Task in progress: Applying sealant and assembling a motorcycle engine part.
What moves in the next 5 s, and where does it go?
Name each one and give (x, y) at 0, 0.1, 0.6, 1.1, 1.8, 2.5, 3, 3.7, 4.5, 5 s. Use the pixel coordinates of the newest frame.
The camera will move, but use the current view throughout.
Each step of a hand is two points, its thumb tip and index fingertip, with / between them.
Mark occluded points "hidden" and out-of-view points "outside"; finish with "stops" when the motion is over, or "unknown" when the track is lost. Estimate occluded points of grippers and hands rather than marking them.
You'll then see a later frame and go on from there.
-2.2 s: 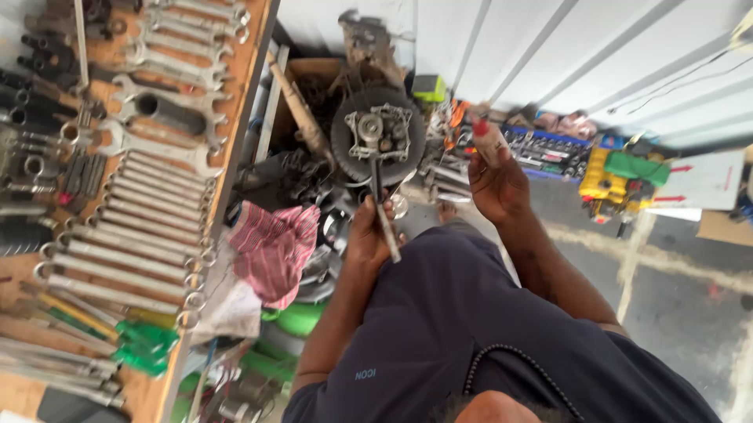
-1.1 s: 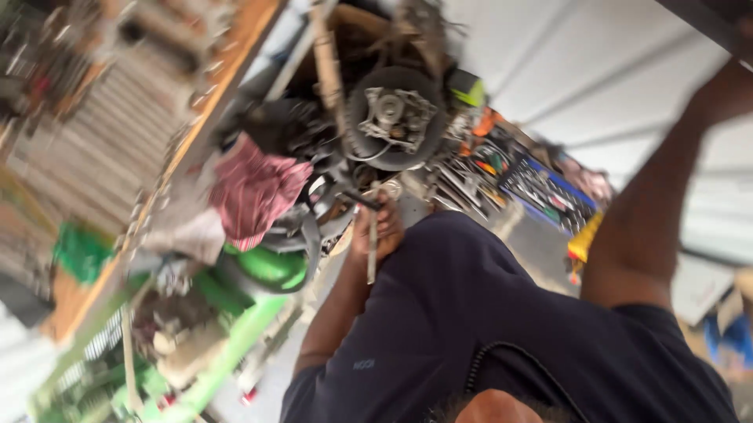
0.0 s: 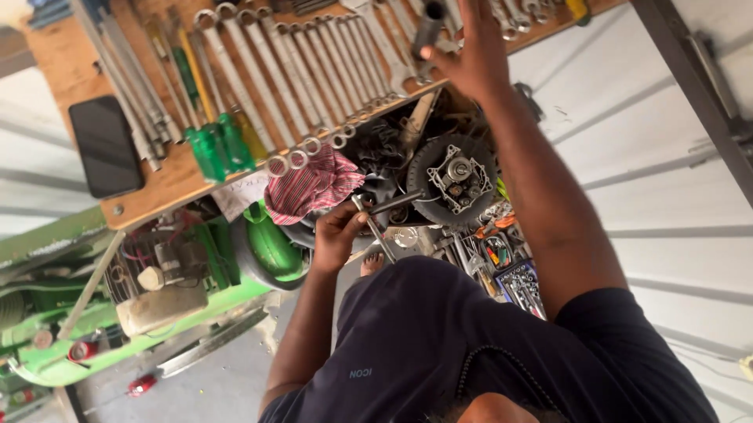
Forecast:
T-handle tool with black shaft and silver crossbar: (373, 216) (366, 217) (389, 209) (459, 240) (550, 350) (573, 376) (571, 365) (596, 401) outside outside
dark cylindrical socket sleeve: (428, 31) (430, 33) (490, 206) (514, 276) (546, 356) (554, 370) (563, 378) (565, 384) (558, 398) (551, 385)
left hand: (364, 217)/(368, 208) (360, 216)/(360, 206) (386, 206)/(382, 193) (455, 239)/(460, 229) (548, 337)/(551, 334) (575, 363)/(576, 360) (572, 351)/(574, 348) (594, 386)/(596, 382) outside outside
right hand: (422, 47)/outside (419, 39)/outside (508, 212)/(514, 192) (524, 293)/(537, 276) (569, 383)/(568, 359) (572, 398)/(572, 377) (568, 406)/(580, 382) (560, 408)/(584, 394) (570, 422)/(579, 393) outside/(565, 388)

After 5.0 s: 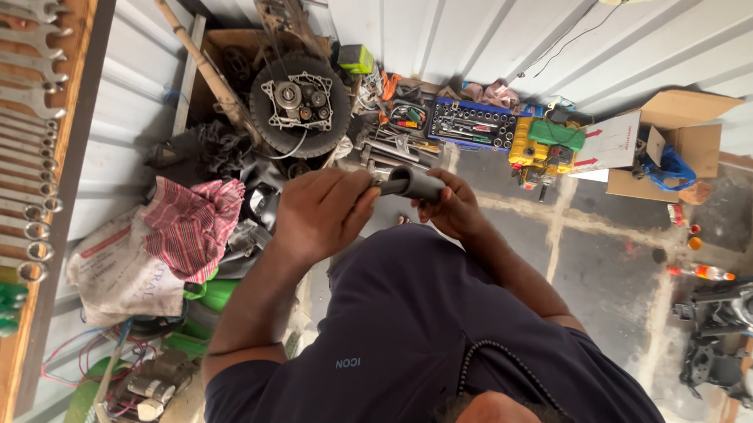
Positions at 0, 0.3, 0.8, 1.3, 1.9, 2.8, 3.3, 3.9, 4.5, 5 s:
T-handle tool with black shaft and silver crossbar: (381, 187) (379, 192) (343, 166) (343, 158) (308, 132) (266, 129) (290, 131) (339, 147) (370, 150) (389, 146)
dark cylindrical socket sleeve: (416, 184) (419, 194) (420, 177) (417, 166) (375, 148) (343, 153) (363, 162) (398, 176) (418, 186) (425, 188)
left hand: (376, 190)/(367, 179) (372, 188)/(367, 179) (329, 150)/(335, 151) (328, 146)/(337, 151) (290, 120)/(303, 136) (253, 109)/(266, 119) (276, 112)/(288, 120) (331, 130)/(336, 133) (364, 173)/(366, 134) (391, 128)/(404, 107)
right hand: (452, 191)/(427, 175) (450, 167)/(419, 179) (443, 193)/(441, 166) (444, 170)/(439, 153) (407, 142)/(403, 161) (357, 171)/(360, 149) (399, 159)/(370, 158) (441, 189)/(415, 201) (417, 199)/(410, 187) (426, 203)/(417, 191)

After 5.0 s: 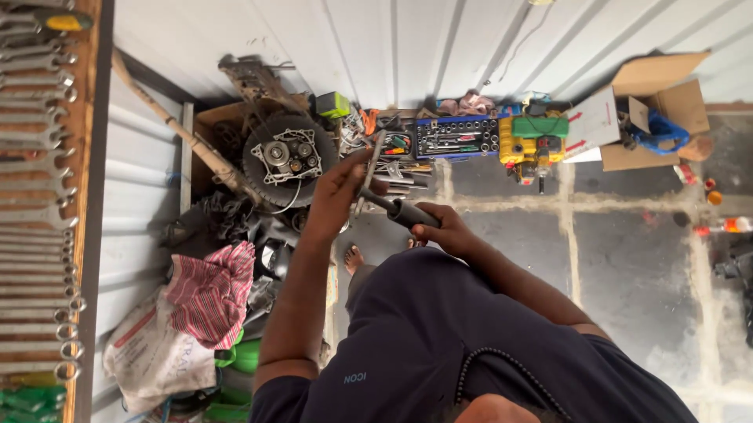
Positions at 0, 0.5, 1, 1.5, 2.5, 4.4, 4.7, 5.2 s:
T-handle tool with black shaft and silver crossbar: (366, 188) (382, 194) (401, 220) (347, 197) (364, 181) outside outside outside
dark cylindrical socket sleeve: (413, 216) (425, 222) (412, 238) (353, 212) (369, 207) outside outside outside
left hand: (363, 171)/(372, 150) (393, 179)/(389, 154) (408, 206)/(409, 212) (353, 193)/(349, 208) (367, 174)/(363, 192) outside outside outside
right hand: (415, 231)/(407, 220) (421, 241)/(419, 215) (412, 256)/(410, 236) (426, 310)/(424, 311) outside outside outside outside

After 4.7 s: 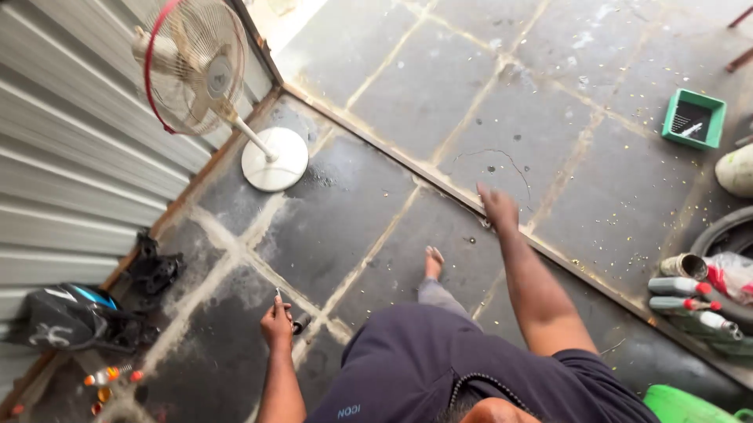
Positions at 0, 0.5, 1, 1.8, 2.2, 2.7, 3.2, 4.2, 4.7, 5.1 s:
T-handle tool with black shaft and silver crossbar: (280, 304) (330, 298) (328, 256) (260, 161) (280, 203) (267, 200) (270, 184) (277, 153) (285, 204) (257, 283)
dark cylindrical socket sleeve: (296, 328) (356, 323) (350, 275) (273, 181) (287, 225) hidden hidden hidden hidden (279, 264)
left hand: (278, 291)/(291, 301) (327, 286)/(341, 298) (324, 242)/(335, 256) (260, 153)/(271, 167) (279, 191)/(291, 207) (267, 188)/(282, 202) (243, 119)/(262, 134) (270, 144)/(291, 153) (272, 197)/(291, 201) (240, 282)/(261, 272)
right hand: (477, 185)/(483, 199) (508, 241)/(507, 255) (495, 188)/(491, 201) (444, 142)/(443, 147) (432, 160)/(432, 168) (415, 131)/(416, 137) (383, 46)/(385, 53) (370, 44)/(373, 51) (350, 80)/(355, 86) (287, 130)/(296, 132)

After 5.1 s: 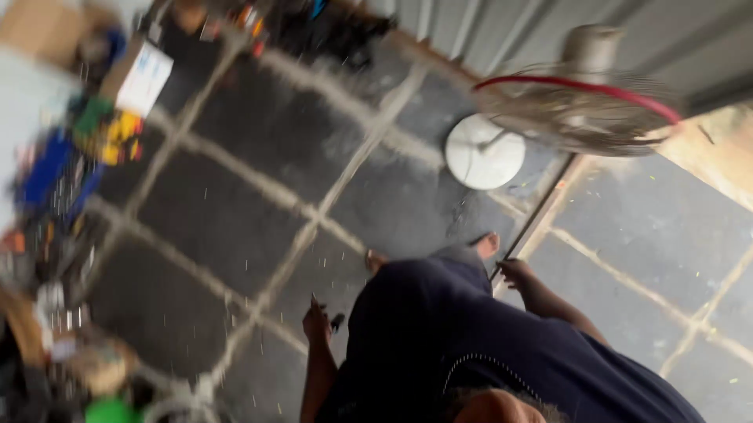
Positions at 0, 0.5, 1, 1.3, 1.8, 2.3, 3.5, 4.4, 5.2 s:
T-handle tool with black shaft and silver crossbar: (315, 308) outside outside outside outside outside outside outside outside
dark cylindrical socket sleeve: (337, 322) (317, 360) (298, 398) (286, 420) outside outside outside outside outside
left hand: (312, 295)/(329, 303) outside outside/(325, 415) outside/(272, 422) outside outside outside outside outside
right hand: (495, 260)/(497, 267) (373, 284)/(370, 284) (269, 257)/(276, 258) (211, 284)/(220, 283) (95, 394)/(100, 389) outside outside outside outside

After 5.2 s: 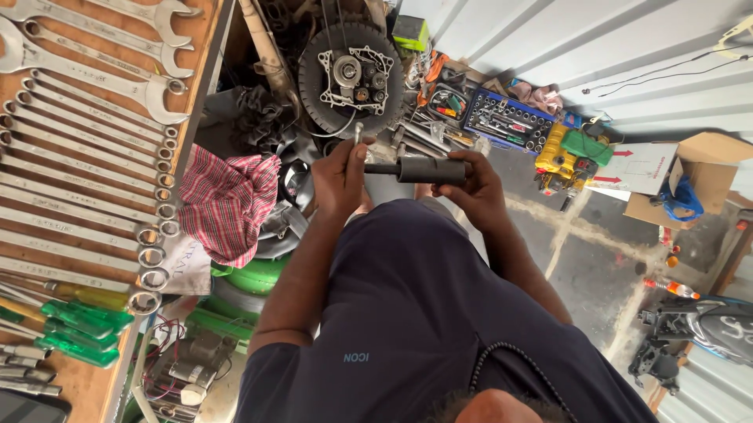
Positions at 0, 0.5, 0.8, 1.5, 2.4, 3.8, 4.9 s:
left hand: (363, 145)/(368, 143) (358, 144)/(372, 140) (354, 146)/(369, 145) (350, 145)/(372, 150) (364, 147)/(363, 140) (359, 138)/(357, 158) (360, 140)/(367, 156)

